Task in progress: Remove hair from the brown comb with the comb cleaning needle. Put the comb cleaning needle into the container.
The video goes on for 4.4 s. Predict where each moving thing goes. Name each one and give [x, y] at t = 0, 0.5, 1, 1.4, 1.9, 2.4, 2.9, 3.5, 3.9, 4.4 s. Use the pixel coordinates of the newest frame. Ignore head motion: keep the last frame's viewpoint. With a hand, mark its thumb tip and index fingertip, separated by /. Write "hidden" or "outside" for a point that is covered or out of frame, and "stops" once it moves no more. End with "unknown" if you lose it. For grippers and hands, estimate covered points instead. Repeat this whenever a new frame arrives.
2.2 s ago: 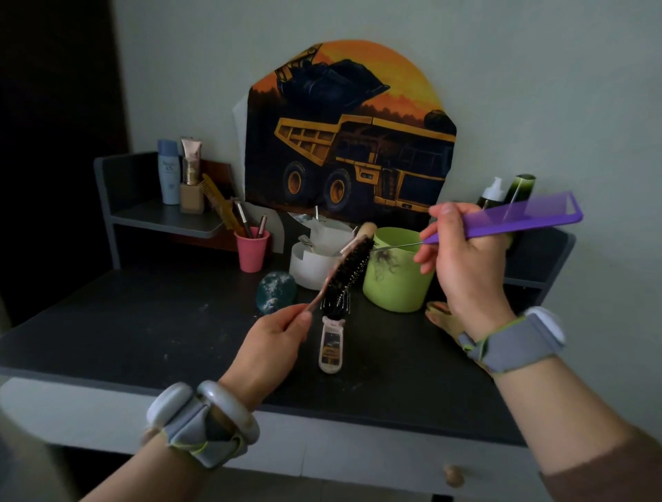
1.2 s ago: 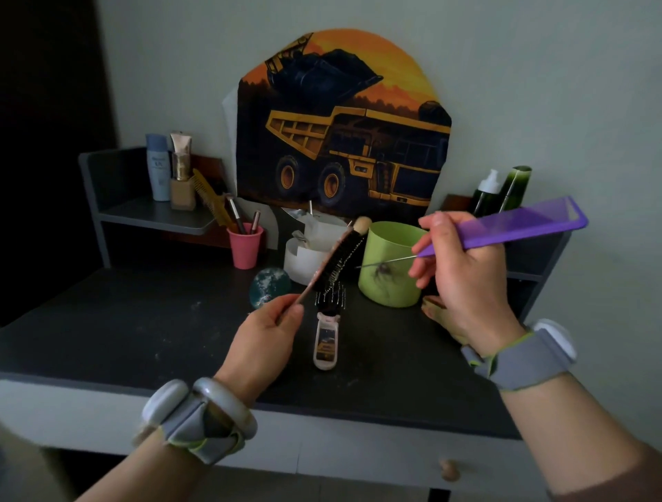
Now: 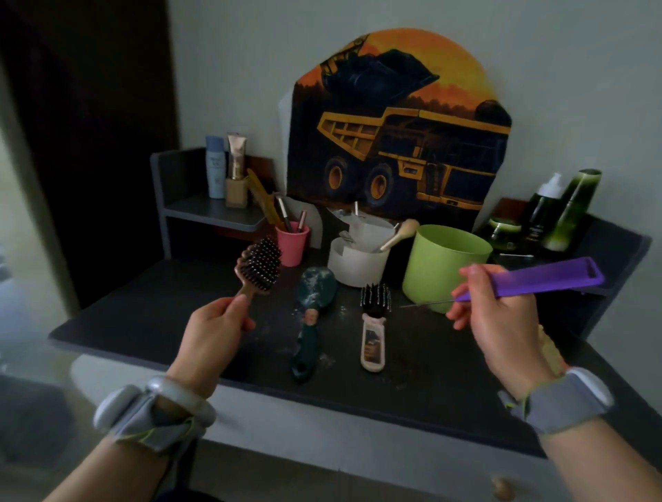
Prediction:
brown paddle hairbrush: [251, 285] [256, 300] [277, 298] stops
purple tail comb with metal needle: [517, 282] [517, 280] [530, 283] [527, 270] [537, 146] [411, 192] [421, 211] stops
left hand: [244, 291]/[255, 315] [253, 304]/[251, 326] [314, 304]/[315, 302] [474, 304]/[465, 306] [435, 307]/[430, 313] [412, 307]/[412, 297] [405, 349]/[394, 288] [415, 402]/[410, 313] [411, 389]/[412, 330] [431, 291]/[445, 294]
right hand: [472, 267]/[459, 275] [472, 265]/[459, 273] [483, 268]/[467, 277] [503, 260]/[461, 245] [511, 132]/[484, 158] [399, 195]/[399, 201] [405, 279]/[408, 273] [388, 374]/[370, 347] [408, 372]/[381, 366] [431, 291]/[419, 285]

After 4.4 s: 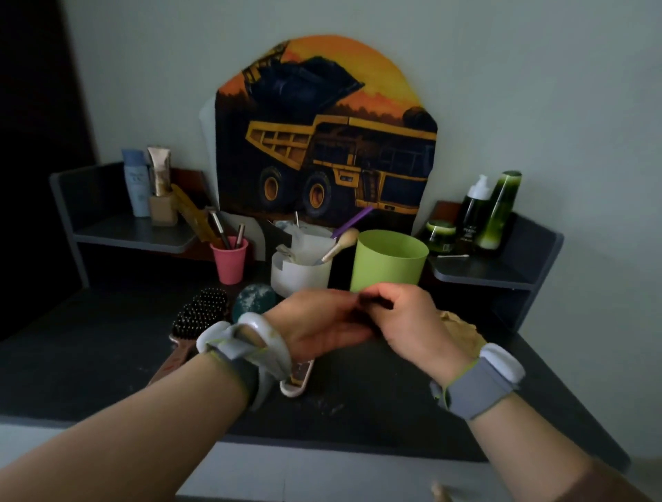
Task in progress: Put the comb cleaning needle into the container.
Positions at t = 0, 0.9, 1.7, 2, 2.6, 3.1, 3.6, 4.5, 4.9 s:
clump of dark hair: [367, 304] [411, 210] [416, 188] [364, 185] [390, 281] [346, 223] [325, 229] [391, 214] hidden
left hand: [361, 305]/[376, 306] [401, 203]/[407, 193] [401, 178]/[410, 168] [351, 186]/[361, 177] [389, 272]/[408, 268] [339, 217]/[353, 210] [317, 225]/[329, 218] [397, 197]/[404, 208] [391, 209]/[388, 215]
right hand: [362, 304]/[350, 299] [428, 232]/[426, 217] [319, 271]/[313, 271] [379, 256]/[368, 266] [351, 166]/[345, 185] [328, 271]/[319, 267] [347, 259]/[364, 289] [399, 209]/[392, 208] [415, 221]/[401, 208]

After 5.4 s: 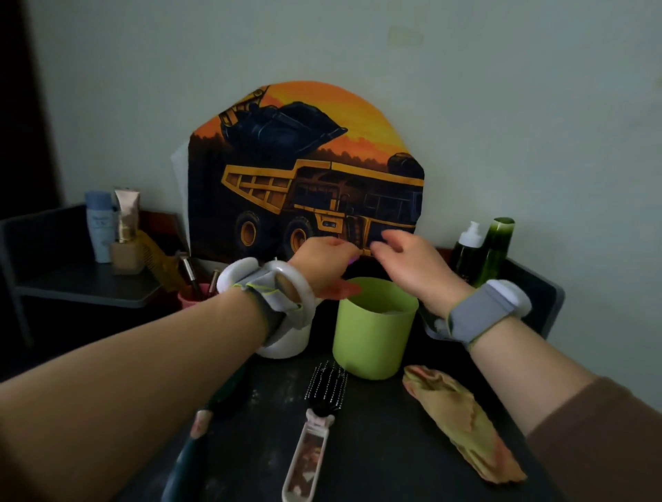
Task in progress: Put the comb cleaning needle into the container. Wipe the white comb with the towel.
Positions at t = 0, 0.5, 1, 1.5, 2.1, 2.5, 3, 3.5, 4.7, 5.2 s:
white-handled hairbrush: [318, 425] [318, 425] [318, 425] [315, 425] [299, 386] [284, 395] [280, 368] [282, 378] stops
yellow towel: [462, 420] [462, 420] [462, 420] [427, 387] [405, 396] [291, 381] [267, 394] [313, 348] [307, 344] [310, 321]
left hand: [365, 249]/[363, 253] [296, 303]/[339, 318] [292, 437]/[280, 425] [317, 464]/[288, 471] [280, 421]/[287, 444] [268, 426]/[279, 438] [258, 418]/[266, 436] [258, 420]/[272, 433] [255, 424]/[260, 454] [253, 426]/[268, 444]
right hand: [371, 238]/[378, 225] [293, 330]/[303, 286] [390, 394]/[391, 364] [419, 397]/[437, 392] [383, 383]/[386, 351] [304, 396]/[284, 376] [274, 412]/[252, 398] [321, 364]/[302, 340] [327, 370]/[289, 338] [325, 348]/[293, 315]

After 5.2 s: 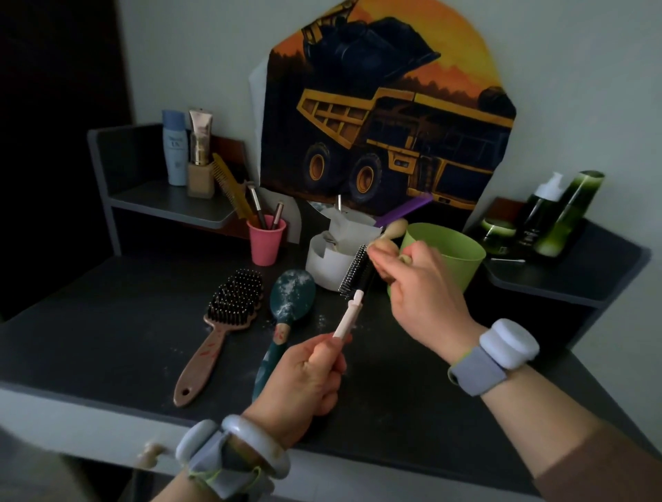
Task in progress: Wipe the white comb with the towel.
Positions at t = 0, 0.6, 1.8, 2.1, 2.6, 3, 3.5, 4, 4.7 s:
white-handled hairbrush: [354, 304] [349, 300] [337, 311] [336, 305] [331, 304] [335, 315] [334, 304] [331, 309] [327, 302]
yellow towel: [387, 254] [378, 253] [357, 299] [332, 346] [327, 351] [356, 304] [342, 315] [329, 346] [317, 342]
left hand: [339, 338]/[351, 354] [332, 328]/[353, 340] [315, 314]/[341, 356] [302, 309]/[324, 366] [299, 311]/[330, 359] [316, 318]/[341, 355] [313, 312]/[340, 368] [311, 318]/[334, 362] [306, 316]/[322, 350]
right hand: [400, 280]/[370, 246] [392, 281]/[369, 244] [362, 307]/[353, 291] [334, 354]/[322, 336] [338, 364]/[314, 345] [367, 310]/[347, 293] [350, 325]/[331, 304] [352, 366]/[318, 338] [339, 360]/[309, 334]

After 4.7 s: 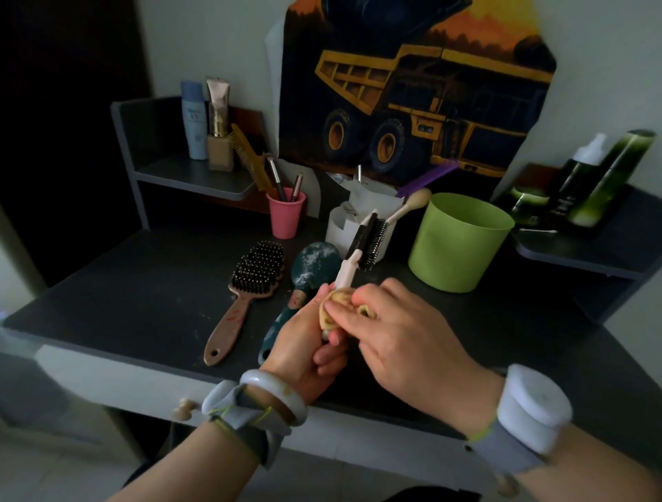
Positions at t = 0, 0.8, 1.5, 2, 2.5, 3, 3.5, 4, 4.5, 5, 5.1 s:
white-handled hairbrush: [349, 270] [355, 261] [356, 290] [366, 295] [367, 296] [366, 296] [366, 297] [362, 301] [365, 293] stops
yellow towel: [339, 307] [346, 308] [377, 271] [391, 243] [383, 248] [381, 247] [427, 314] [429, 298] [419, 268] [419, 238] [422, 207]
left hand: [328, 284]/[344, 316] [332, 278]/[356, 309] [373, 331]/[379, 288] [377, 306]/[385, 310] [376, 307]/[387, 304] [375, 304]/[387, 309] [374, 307]/[387, 307] [372, 306]/[385, 307] [373, 305]/[383, 305] [372, 306]/[385, 300] [372, 305]/[383, 306]
right hand: [362, 325]/[331, 300] [366, 324]/[331, 303] [395, 288]/[373, 268] [405, 267]/[393, 255] [393, 245]/[389, 242] [387, 245]/[384, 246] [376, 269]/[374, 271] [377, 274]/[374, 270] [399, 206]/[381, 192] [430, 231]/[415, 226] [437, 208]/[421, 194]

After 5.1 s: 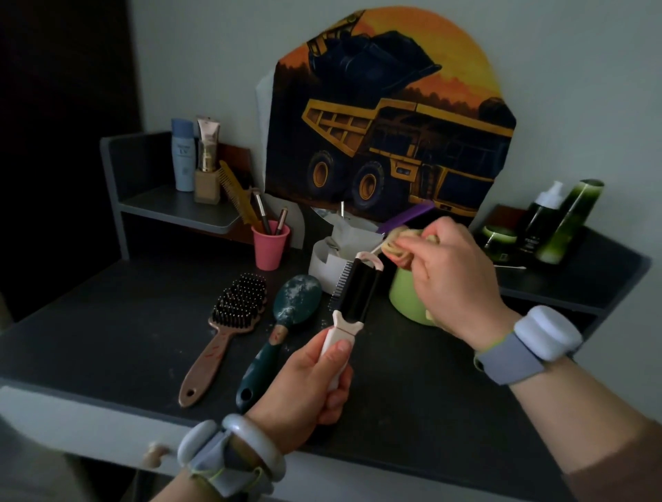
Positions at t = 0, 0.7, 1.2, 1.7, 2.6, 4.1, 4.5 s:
white-handled hairbrush: [344, 329] [345, 330] [350, 334] [347, 334] [344, 333] [331, 334] [341, 335]
yellow towel: [399, 246] [433, 318] [406, 302] [400, 301] [409, 298] [413, 349] [423, 323]
left hand: [351, 343]/[362, 343] [352, 345]/[363, 346] [356, 347]/[368, 344] [355, 348]/[365, 349] [348, 346]/[364, 342] [320, 333]/[343, 342] [356, 358]/[353, 352]
right hand: [412, 248]/[398, 234] [417, 254]/[400, 239] [362, 253]/[361, 256] [363, 257]/[366, 256] [400, 242]/[395, 247] [378, 319]/[361, 302] [375, 269]/[372, 265]

